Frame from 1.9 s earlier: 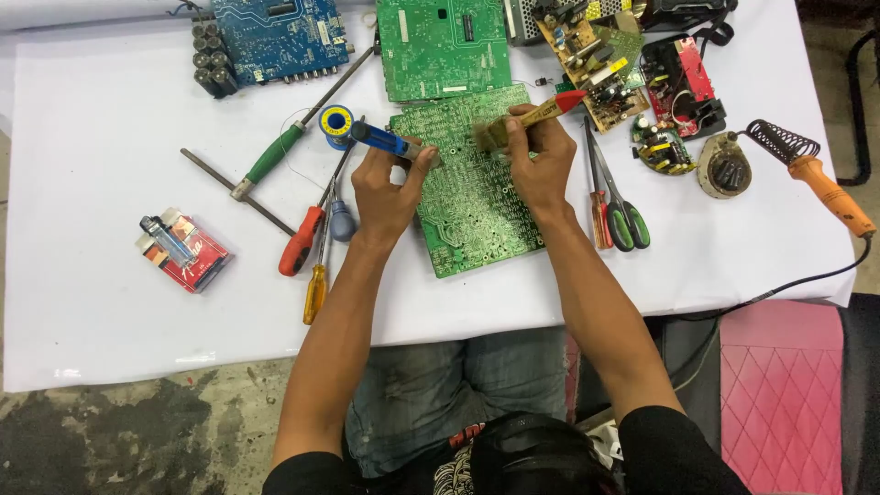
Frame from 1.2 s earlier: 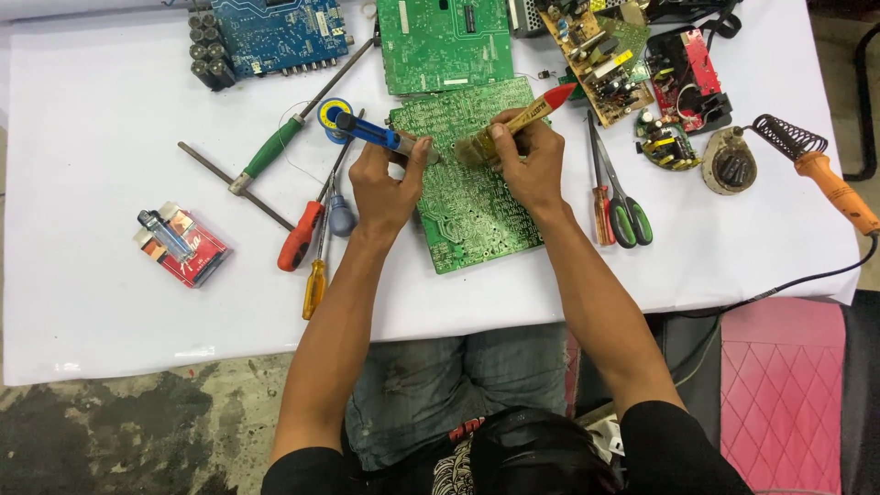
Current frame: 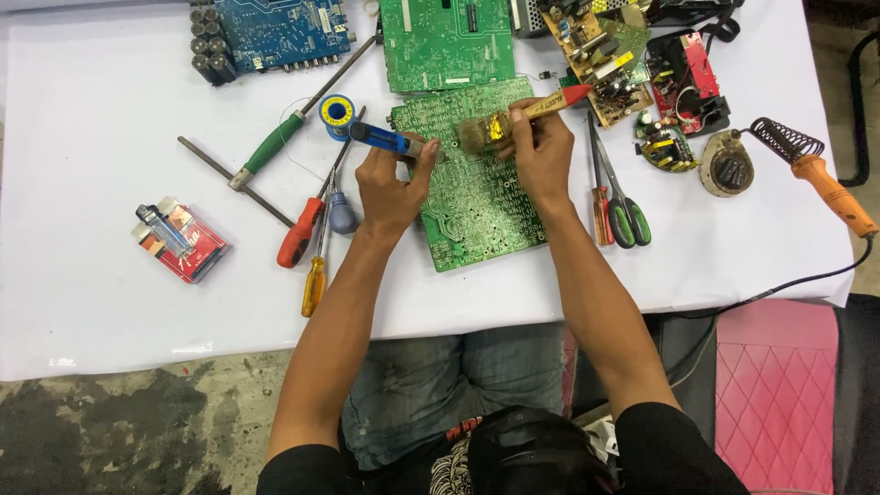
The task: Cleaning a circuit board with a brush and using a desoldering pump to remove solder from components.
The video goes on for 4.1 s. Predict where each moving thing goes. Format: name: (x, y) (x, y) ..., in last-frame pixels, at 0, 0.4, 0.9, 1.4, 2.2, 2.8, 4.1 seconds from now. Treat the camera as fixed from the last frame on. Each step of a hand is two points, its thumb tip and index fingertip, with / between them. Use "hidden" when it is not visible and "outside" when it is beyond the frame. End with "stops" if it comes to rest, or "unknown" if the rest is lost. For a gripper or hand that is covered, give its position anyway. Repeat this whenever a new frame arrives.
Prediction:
blue and grey desoldering pump: (396, 143) (400, 145) (400, 147) (402, 148) (409, 148) (413, 152) (401, 151)
wooden paintbrush with red tip: (523, 115) (521, 117) (530, 113) (532, 112) (526, 115) (542, 109) (487, 129)
left hand: (436, 142)/(422, 141) (436, 145)/(424, 142) (436, 144)/(426, 142) (437, 145)/(426, 142) (446, 150)/(434, 144) (452, 152)/(440, 147) (429, 136)/(422, 124)
right hand: (518, 114)/(511, 112) (514, 113)/(507, 112) (523, 110)/(515, 110) (525, 108)/(517, 109) (520, 110)/(512, 112) (539, 103)/(531, 106) (483, 134)/(479, 118)

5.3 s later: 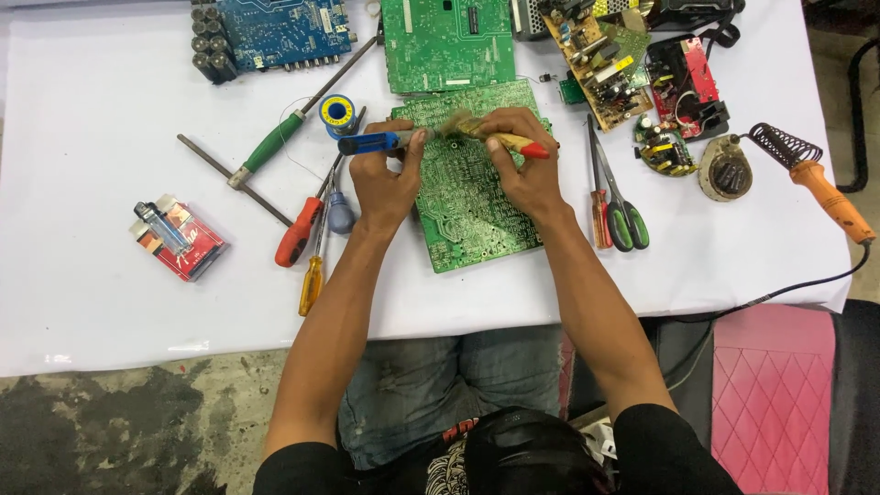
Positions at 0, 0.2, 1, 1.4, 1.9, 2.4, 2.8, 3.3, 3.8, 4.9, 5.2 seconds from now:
blue and grey desoldering pump: (386, 140) (376, 138) (394, 144) (402, 155) (413, 155) (417, 153) (412, 143) (415, 152) (413, 153) (385, 140) (385, 147)
wooden paintbrush with red tip: (494, 136) (503, 130) (515, 142) (512, 138) (524, 132) (522, 131) (521, 129) (514, 137) (511, 136) (517, 121) (524, 119)
left hand: (423, 131)/(414, 127) (410, 125)/(401, 120) (429, 142)/(424, 143) (436, 148)/(431, 151) (451, 158)/(442, 159) (451, 163)/(443, 166) (445, 153)/(431, 159) (446, 161)/(441, 166) (445, 167)/(439, 178) (423, 140)/(418, 138) (421, 138)/(412, 127)
right hand: (490, 134)/(483, 130) (498, 126)/(491, 123) (505, 134)/(503, 137) (495, 131)/(496, 129) (508, 122)/(509, 123) (508, 119)/(502, 131) (516, 118)/(500, 132) (501, 127)/(489, 138) (500, 125)/(487, 137) (508, 119)/(506, 108) (513, 114)/(513, 108)

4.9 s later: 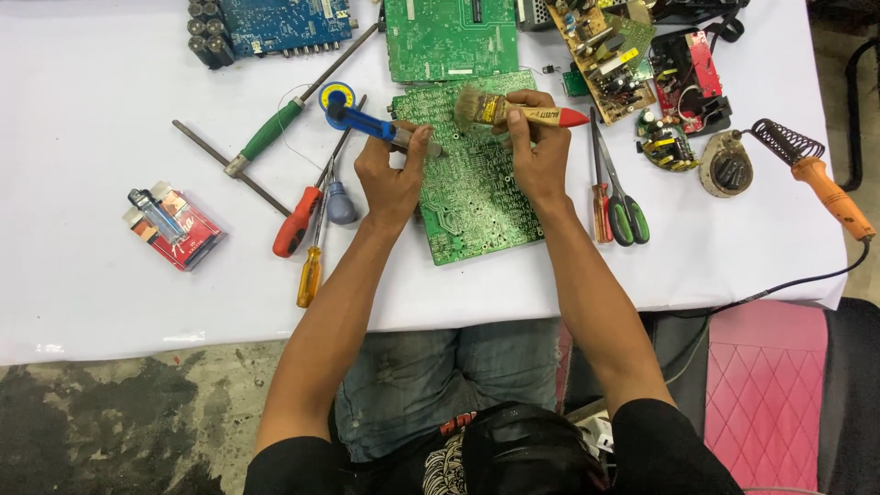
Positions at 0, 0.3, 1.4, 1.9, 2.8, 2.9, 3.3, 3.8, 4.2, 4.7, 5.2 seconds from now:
blue and grey desoldering pump: (386, 131) (386, 138) (392, 142) (403, 144) (416, 153) (413, 151) (411, 151) (399, 142) stops
wooden paintbrush with red tip: (520, 113) (527, 111) (528, 114) (540, 109) (539, 105) (543, 106) (532, 115) (541, 118) (538, 109) (537, 111) (526, 115)
left hand: (424, 131)/(419, 129) (423, 129)/(414, 118) (432, 133)/(420, 124) (441, 140)/(431, 131) (453, 147)/(443, 132) (450, 145)/(440, 131) (449, 144)/(436, 130) (432, 135)/(423, 121) (433, 133)/(422, 121) stops
right hand: (511, 110)/(509, 99) (516, 105)/(516, 99) (522, 106)/(518, 106) (536, 100)/(532, 103) (536, 100)/(534, 97) (542, 98)/(539, 98) (528, 106)/(523, 108) (536, 109)/(531, 113) (535, 103)/(533, 102) (533, 104)/(529, 103) (525, 106)/(518, 107)

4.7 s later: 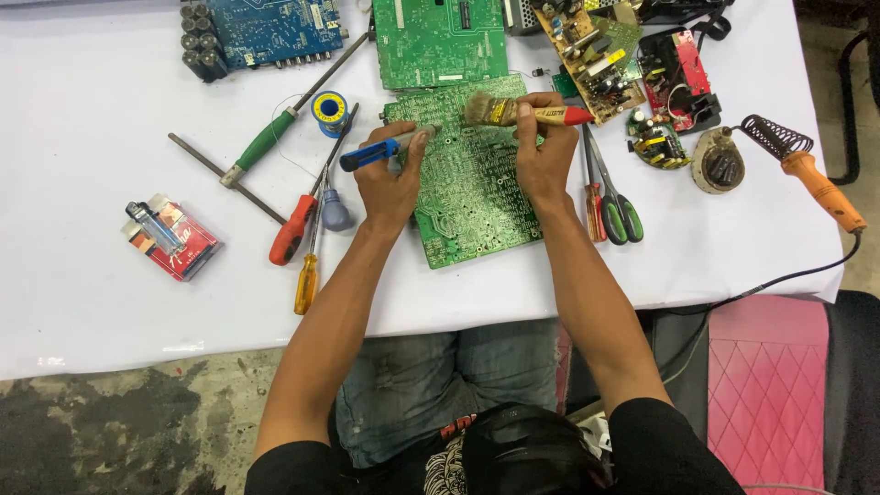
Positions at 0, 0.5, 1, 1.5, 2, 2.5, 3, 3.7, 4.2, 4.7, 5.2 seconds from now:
blue and grey desoldering pump: (389, 147) (389, 147) (391, 146) (396, 154) (397, 152) (393, 155) (409, 160) (416, 167) stops
wooden paintbrush with red tip: (528, 113) (517, 117) (520, 124) (514, 121) (513, 122) (517, 126) (536, 119) (562, 105) (557, 112) (535, 122) (525, 122)
left hand: (421, 137)/(410, 124) (423, 131)/(415, 124) (426, 133)/(417, 124) (434, 140)/(424, 131) (436, 140)/(427, 132) (433, 139)/(427, 132) (451, 157)/(442, 146) (456, 161)/(448, 149) stops
right hand: (523, 106)/(520, 106) (515, 108)/(509, 109) (523, 105)/(507, 123) (511, 112)/(504, 110) (511, 112)/(501, 117) (516, 115)/(506, 120) (537, 107)/(534, 116) (562, 97)/(557, 101) (557, 103)/(555, 109) (536, 109)/(525, 118) (524, 109)/(513, 115)

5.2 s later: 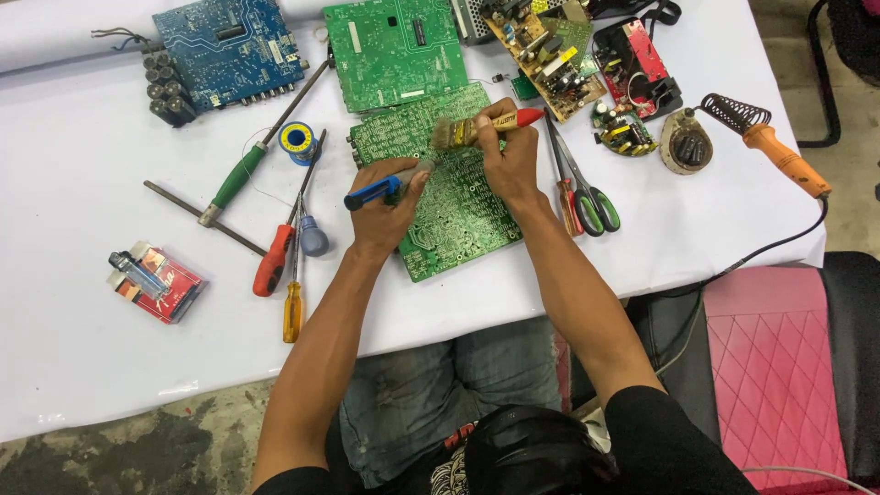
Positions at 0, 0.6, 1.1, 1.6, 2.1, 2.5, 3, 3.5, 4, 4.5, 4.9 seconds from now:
blue and grey desoldering pump: (389, 184) (360, 173) (361, 169) (355, 166) (356, 166) (350, 160) (368, 163) (361, 158) (353, 157) (370, 166) (395, 174)
wooden paintbrush with red tip: (485, 128) (471, 126) (456, 130) (461, 126) (485, 124) (488, 126) (489, 129) (479, 145) (480, 144) (494, 136) (507, 132)
left hand: (426, 172)/(417, 161) (393, 153)/(384, 146) (394, 151)/(381, 138) (386, 148)/(375, 135) (399, 152)/(387, 146) (385, 151)/(379, 159) (404, 162)/(397, 180) (402, 159)/(394, 176) (390, 153)/(383, 162) (411, 166)/(406, 167) (434, 183)/(426, 180)
right hand: (482, 115)/(474, 123) (464, 119)/(459, 119) (449, 129)/(447, 120) (453, 126)/(451, 117) (481, 112)/(474, 118) (482, 114)/(477, 123) (486, 117)/(478, 127) (470, 134)/(466, 141) (472, 134)/(470, 140) (490, 122)/(484, 124) (504, 119)/(499, 121)

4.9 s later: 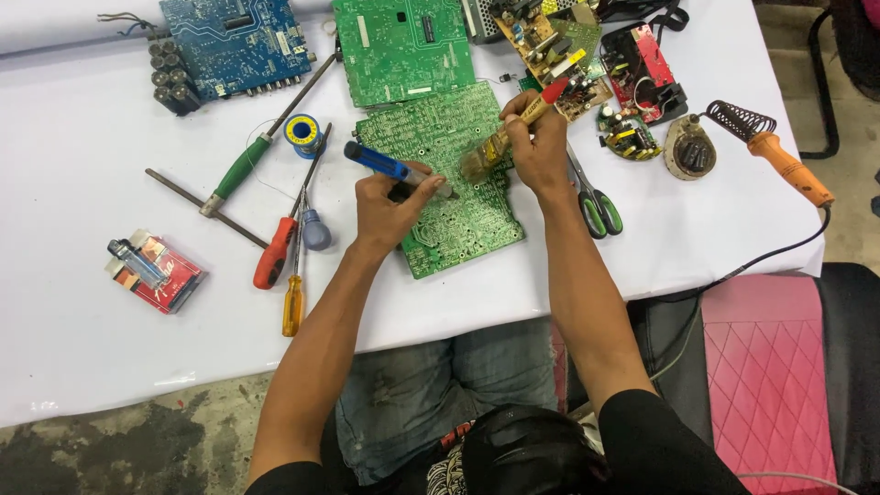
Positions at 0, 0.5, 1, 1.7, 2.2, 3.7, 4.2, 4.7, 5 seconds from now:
blue and grey desoldering pump: (400, 170) (408, 181) (417, 192) (411, 186) (394, 175) (346, 160) (355, 161) (345, 159) (332, 156)
wooden paintbrush with red tip: (513, 132) (521, 120) (503, 125) (502, 110) (495, 115) (466, 122) (466, 128) (463, 135) (467, 138)
left hand: (439, 181)/(431, 178) (447, 188)/(444, 181) (455, 194)/(449, 179) (446, 177)/(439, 161) (431, 172)/(423, 160) (381, 140)/(368, 133) (400, 146)/(384, 137) (390, 140)/(375, 137) (366, 135)/(354, 134)
right hand: (510, 120)/(505, 121) (521, 110)/(515, 110) (501, 115)/(498, 118) (504, 100)/(498, 104) (493, 108)/(488, 112) (462, 122)/(463, 114) (460, 124)/(460, 119) (459, 132)/(457, 127) (462, 129)/(459, 130)

